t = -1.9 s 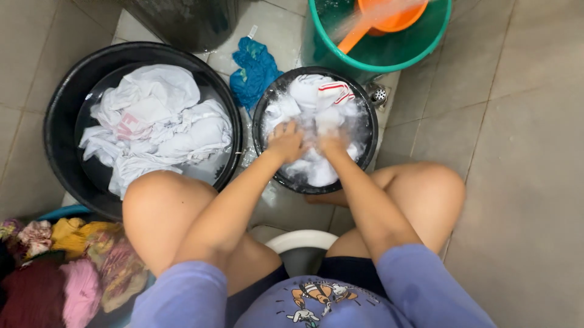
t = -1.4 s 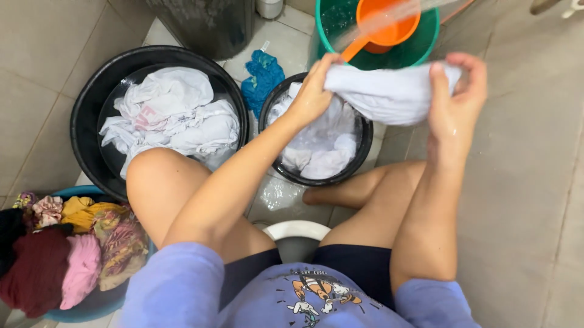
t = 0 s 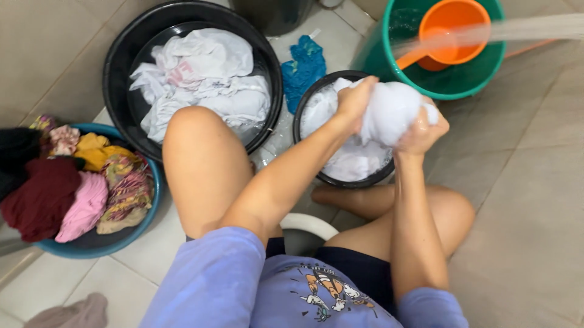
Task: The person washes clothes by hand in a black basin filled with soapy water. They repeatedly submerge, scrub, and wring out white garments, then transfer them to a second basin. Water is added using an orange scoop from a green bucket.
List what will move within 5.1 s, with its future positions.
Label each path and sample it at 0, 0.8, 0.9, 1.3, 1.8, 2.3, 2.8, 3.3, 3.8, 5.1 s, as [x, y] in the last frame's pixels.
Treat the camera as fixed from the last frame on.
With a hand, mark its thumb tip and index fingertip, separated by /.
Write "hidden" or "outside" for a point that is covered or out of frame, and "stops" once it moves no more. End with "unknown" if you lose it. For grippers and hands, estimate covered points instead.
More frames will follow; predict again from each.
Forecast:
plain white garment: [394, 113] [370, 169] [362, 171] [337, 91] [177, 56] [159, 75] [132, 84] [156, 109] [210, 116] [240, 102]
left hand: [382, 76]/[383, 87] [383, 174]/[379, 156] [380, 177]/[378, 157] [356, 51]/[353, 71] [207, 67]/[172, 17] [178, 116]/[149, 83] [107, 87]/[103, 81] [120, 100]/[109, 93] [209, 135]/[187, 102] [270, 72]/[267, 59]
right hand: [419, 109]/[413, 98] [345, 202]/[345, 196] [340, 204]/[342, 196] [356, 103]/[363, 101] outside outside/[271, 2] [256, 13]/[262, 26] [247, 51]/[258, 62] [247, 116]/[245, 91] [347, 147]/[352, 132]

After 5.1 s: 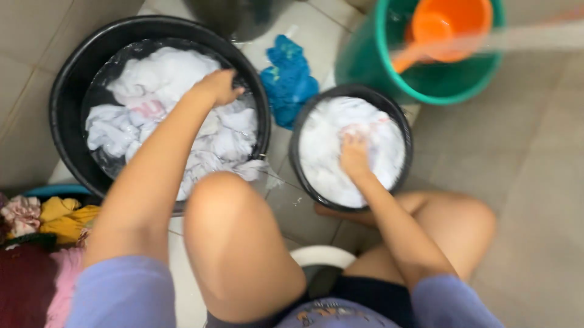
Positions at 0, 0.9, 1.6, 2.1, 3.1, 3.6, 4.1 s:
plain white garment: [217, 141] [194, 146] stops
small white garment: [351, 137] [419, 128] [328, 124] [340, 129] [324, 146] [437, 91] [333, 123]
left hand: [242, 94]/[234, 79] [402, 119]/[400, 106] [323, 134]/[311, 122] [345, 107]/[338, 106] [315, 146]/[306, 146] [416, 72]/[411, 72] [324, 151]/[322, 121]
right hand: [341, 153]/[344, 136] [472, 123]/[489, 95] [344, 118]/[352, 109] [336, 145]/[340, 134] [320, 147]/[328, 137] [429, 113]/[444, 89] [335, 132]/[340, 125]

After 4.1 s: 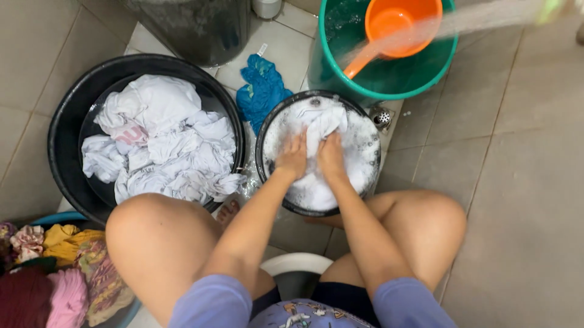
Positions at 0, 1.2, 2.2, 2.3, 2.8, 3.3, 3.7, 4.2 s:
small white garment: [318, 132] [351, 180] [143, 192] [141, 197] [141, 175] stops
white T-shirt with graphic print: hidden hidden hidden hidden [321, 163] [323, 166] [312, 144] [369, 123]
left hand: [310, 162]/[306, 132] [337, 156]/[349, 146] [147, 173]/[123, 145] [160, 160]/[147, 135] [234, 179]/[230, 175] [229, 184]/[232, 177] [235, 120]/[239, 111] [312, 117]/[313, 111]
right hand: [322, 141]/[327, 133] [379, 152]/[367, 156] [281, 140]/[282, 134] [309, 142]/[313, 134] [336, 162]/[340, 157] [304, 168]/[305, 148] [309, 139]/[313, 132] [434, 116]/[418, 102]

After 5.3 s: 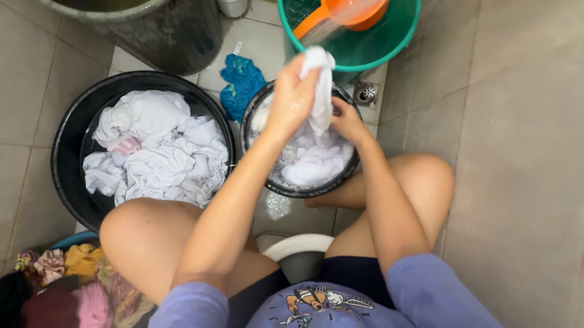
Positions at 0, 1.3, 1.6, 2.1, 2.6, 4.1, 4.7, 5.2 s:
white T-shirt with graphic print: [318, 96] [308, 140] [329, 125] [377, 79] [308, 116] [278, 112] [285, 117] [311, 120]
left hand: [314, 68]/[321, 61] [303, 147]/[300, 133] [281, 110]/[282, 112] [300, 111]/[293, 111] [284, 114]/[270, 106] [282, 90]/[273, 73] [275, 102]/[280, 99] [266, 107]/[255, 105]
right hand: [325, 117]/[326, 102] [316, 132]/[320, 132] [363, 121]/[376, 118] outside/[506, 8] [322, 86]/[326, 81] [291, 110]/[292, 105] [309, 96]/[302, 96] [356, 99]/[362, 98]

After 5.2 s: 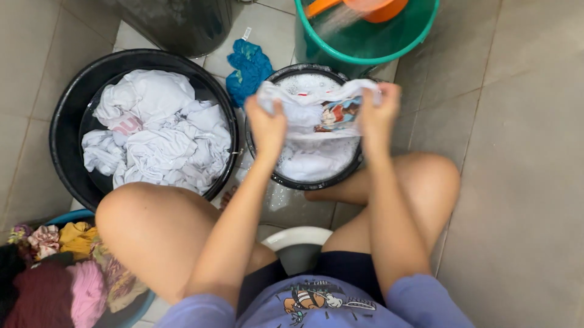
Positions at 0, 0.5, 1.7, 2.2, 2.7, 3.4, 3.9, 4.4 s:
white T-shirt with graphic print: [318, 114] [317, 141] [315, 132] [319, 124] [345, 110] [314, 140] [333, 92] [382, 101]
left hand: [271, 99]/[259, 97] [311, 138]/[305, 138] [307, 130]/[298, 124] [312, 110]/[312, 101] [250, 134]/[245, 119] [306, 149]/[300, 146] [254, 44]/[248, 45] [271, 16]/[261, 23]
right hand: [365, 92]/[372, 92] [317, 128]/[321, 128] [320, 120]/[325, 118] [318, 114]/[318, 105] [439, 36]/[425, 21] [313, 130]/[320, 129] [407, 61]/[411, 67] unknown

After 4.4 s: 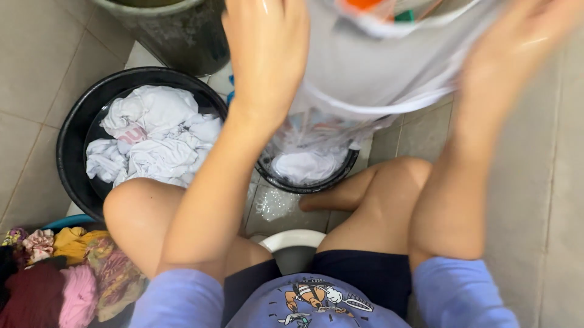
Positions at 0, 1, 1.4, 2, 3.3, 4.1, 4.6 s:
white T-shirt with graphic print: [370, 68] [329, 108] [319, 127] [319, 149] [306, 119] [332, 114] [329, 123]
left hand: [294, 2]/[286, 9] [292, 86]/[289, 88] [323, 115]/[313, 104] [316, 154]/[306, 139] [282, 132]/[303, 119] [316, 82]/[318, 90] [335, 102]/[343, 109]

